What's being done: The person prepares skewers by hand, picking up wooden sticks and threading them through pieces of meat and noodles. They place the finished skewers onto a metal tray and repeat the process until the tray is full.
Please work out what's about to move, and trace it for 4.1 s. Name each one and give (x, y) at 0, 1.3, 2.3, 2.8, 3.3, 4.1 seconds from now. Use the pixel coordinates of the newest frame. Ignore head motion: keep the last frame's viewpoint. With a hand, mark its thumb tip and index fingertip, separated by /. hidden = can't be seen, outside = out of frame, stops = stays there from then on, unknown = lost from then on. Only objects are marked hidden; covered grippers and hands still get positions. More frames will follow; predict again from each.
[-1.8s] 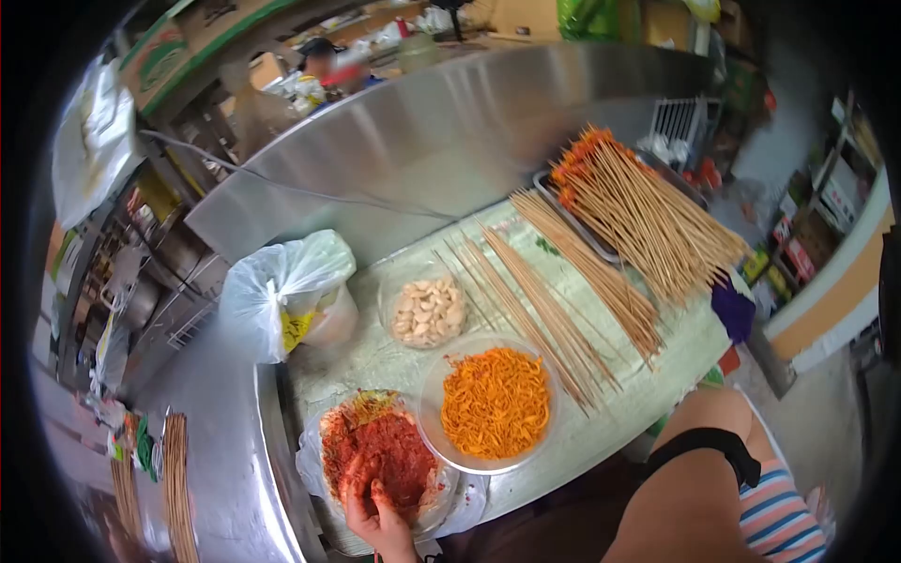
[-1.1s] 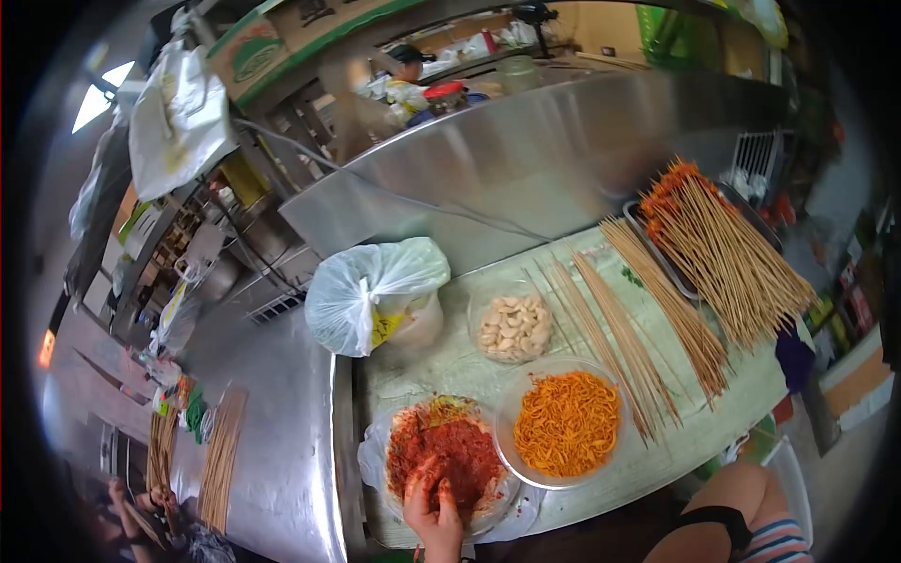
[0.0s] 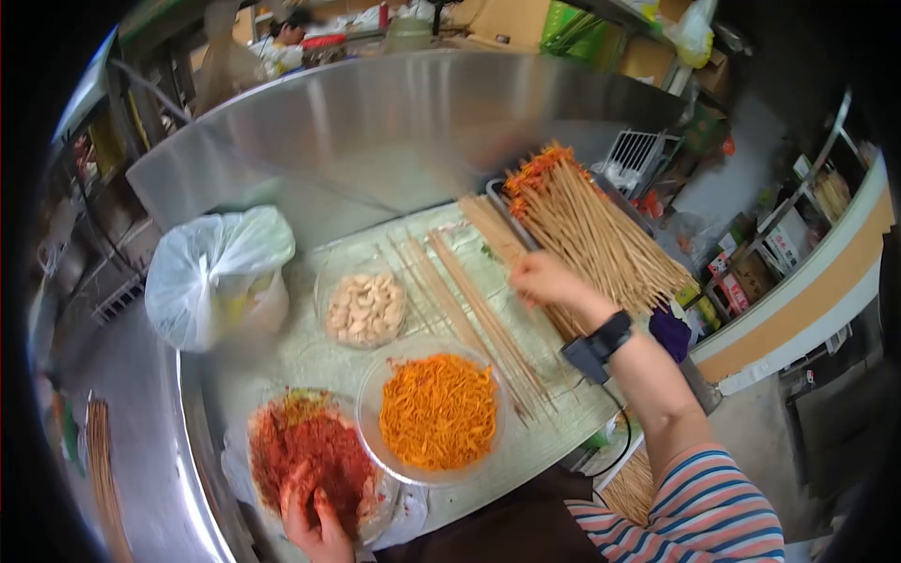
pair of wooden skewers: hidden (537, 402) (535, 401) (535, 399) (536, 397) (556, 397)
red marinated meat slice: hidden hidden hidden hidden (325, 454) (311, 473)
left hand: (316, 497)/(309, 477) (268, 502)/(264, 494) (276, 481)/(274, 470) (313, 456)/(321, 444) (322, 458)/(324, 451) (306, 466)/(314, 452)
right hand: (513, 280)/(516, 287) (540, 370)/(521, 395) (507, 387)/(491, 406) stops

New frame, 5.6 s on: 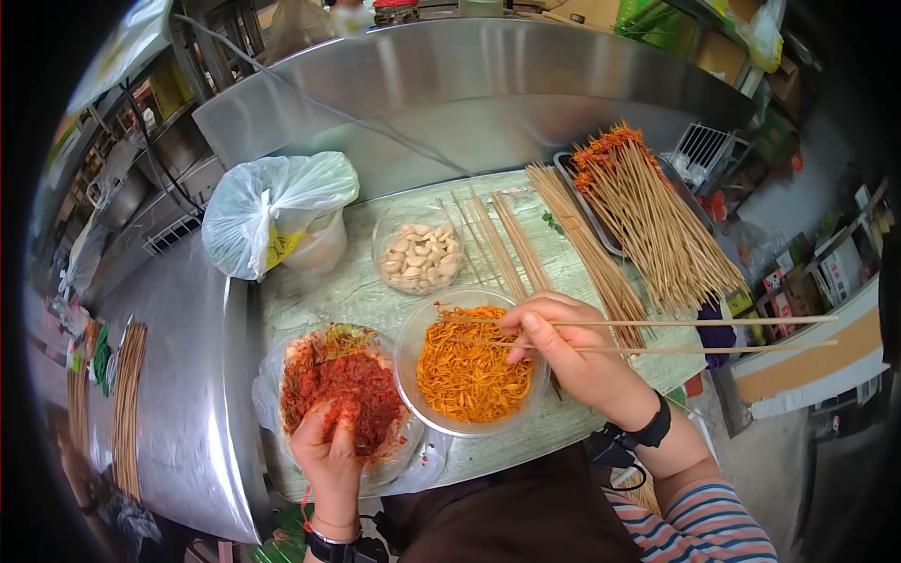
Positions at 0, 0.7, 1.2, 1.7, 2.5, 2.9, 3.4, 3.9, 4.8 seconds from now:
pair of wooden skewers: (641, 336) (632, 293) (643, 352) (637, 349) (614, 320) (614, 333) (592, 332) (596, 314) (611, 300)
red marinated meat slice: (346, 415) (387, 401) (446, 396) (435, 405) (441, 400) (442, 396) (454, 413) (451, 399) (450, 405)
small clump of orange noodles: hidden (454, 316) (450, 390) (446, 398) (467, 402) (445, 388) (466, 403) (464, 399) (459, 391)
left hand: (347, 414)/(348, 400) (359, 389)/(384, 377) (412, 374)/(444, 365) (434, 404)/(433, 383) (432, 396)/(437, 382) (435, 396)/(438, 377) (446, 411)/(452, 393) (443, 404)/(447, 384) (439, 404)/(446, 385)
right hand: (533, 316)/(516, 329) (642, 260)/(605, 282) (609, 336)/(573, 365) (612, 331)/(575, 358) (602, 300)/(580, 329) (605, 309)/(577, 336) (605, 284)/(577, 310) (603, 279)/(579, 310) (592, 275)/(568, 309)

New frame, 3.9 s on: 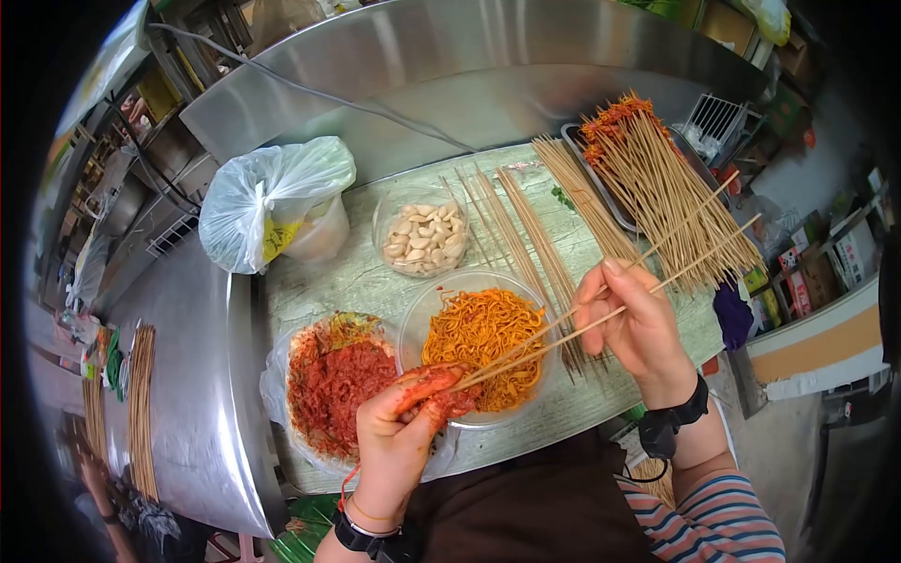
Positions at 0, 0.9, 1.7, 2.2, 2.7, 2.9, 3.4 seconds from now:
pair of wooden skewers: (608, 300) (625, 285) (637, 461) (610, 501) (626, 498) (640, 497) (593, 484)
red marinated meat slice: (453, 393) (453, 399) (408, 377) (401, 370) (402, 349) (434, 348) (442, 355)
small clump of orange noodles: (467, 393) (460, 386) (403, 366) (396, 360) (398, 338) (430, 337) hidden
left hand: (446, 398)/(449, 377) (441, 399)/(449, 378) (393, 390)/(392, 360) (388, 384)/(384, 354) (393, 361)/(388, 331) (420, 360)/(417, 331) (426, 361)/(423, 332)
right hand: (616, 261)/(589, 296) (603, 257)/(577, 295) (582, 445)/(560, 439) (520, 466)/(506, 453) (525, 466)/(521, 444) (521, 453)/(518, 418) (540, 443)/(524, 432)

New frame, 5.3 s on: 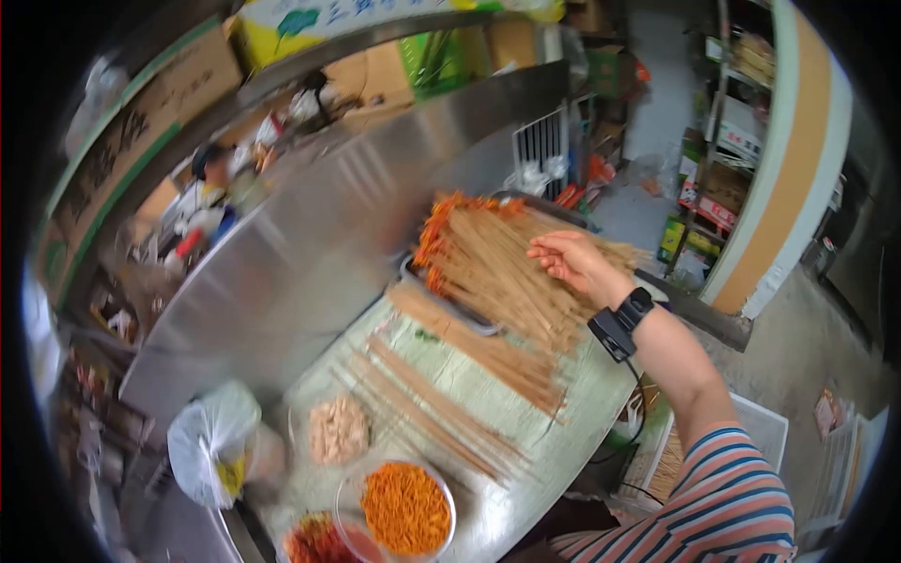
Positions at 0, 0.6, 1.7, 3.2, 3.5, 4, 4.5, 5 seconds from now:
pair of wooden skewers: hidden hidden (466, 513) (496, 480) (489, 460) (479, 440) (490, 432) (487, 439)

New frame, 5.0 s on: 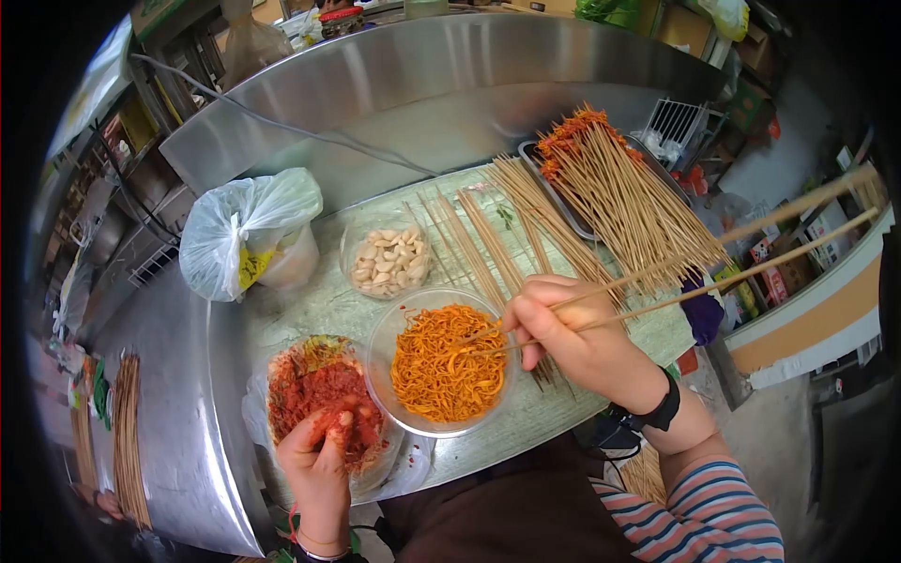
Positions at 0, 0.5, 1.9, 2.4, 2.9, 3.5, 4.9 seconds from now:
pair of wooden skewers: (669, 284) (671, 319) (593, 294) (592, 314) (581, 309) (582, 295) (609, 421)
red marinated meat slice: (342, 424) (393, 386) (390, 384) (417, 390) (419, 398) (426, 401) (388, 383)
small clump of orange noodles: hidden hidden (422, 374) (408, 385) (412, 392) (432, 390) (384, 369)
left hand: (342, 418)/(346, 407) (371, 373)/(391, 363) (388, 384)/(392, 367) (419, 398)/(409, 366) (422, 401)/(415, 375) (426, 404)/(425, 390) (373, 393)/(372, 371)
right hand: (523, 304)/(529, 342) (600, 294)/(566, 326) (578, 271)/(551, 312) (571, 286)/(540, 325) (585, 271)/(554, 308) (580, 258)/(562, 295) (575, 413)/(543, 414)

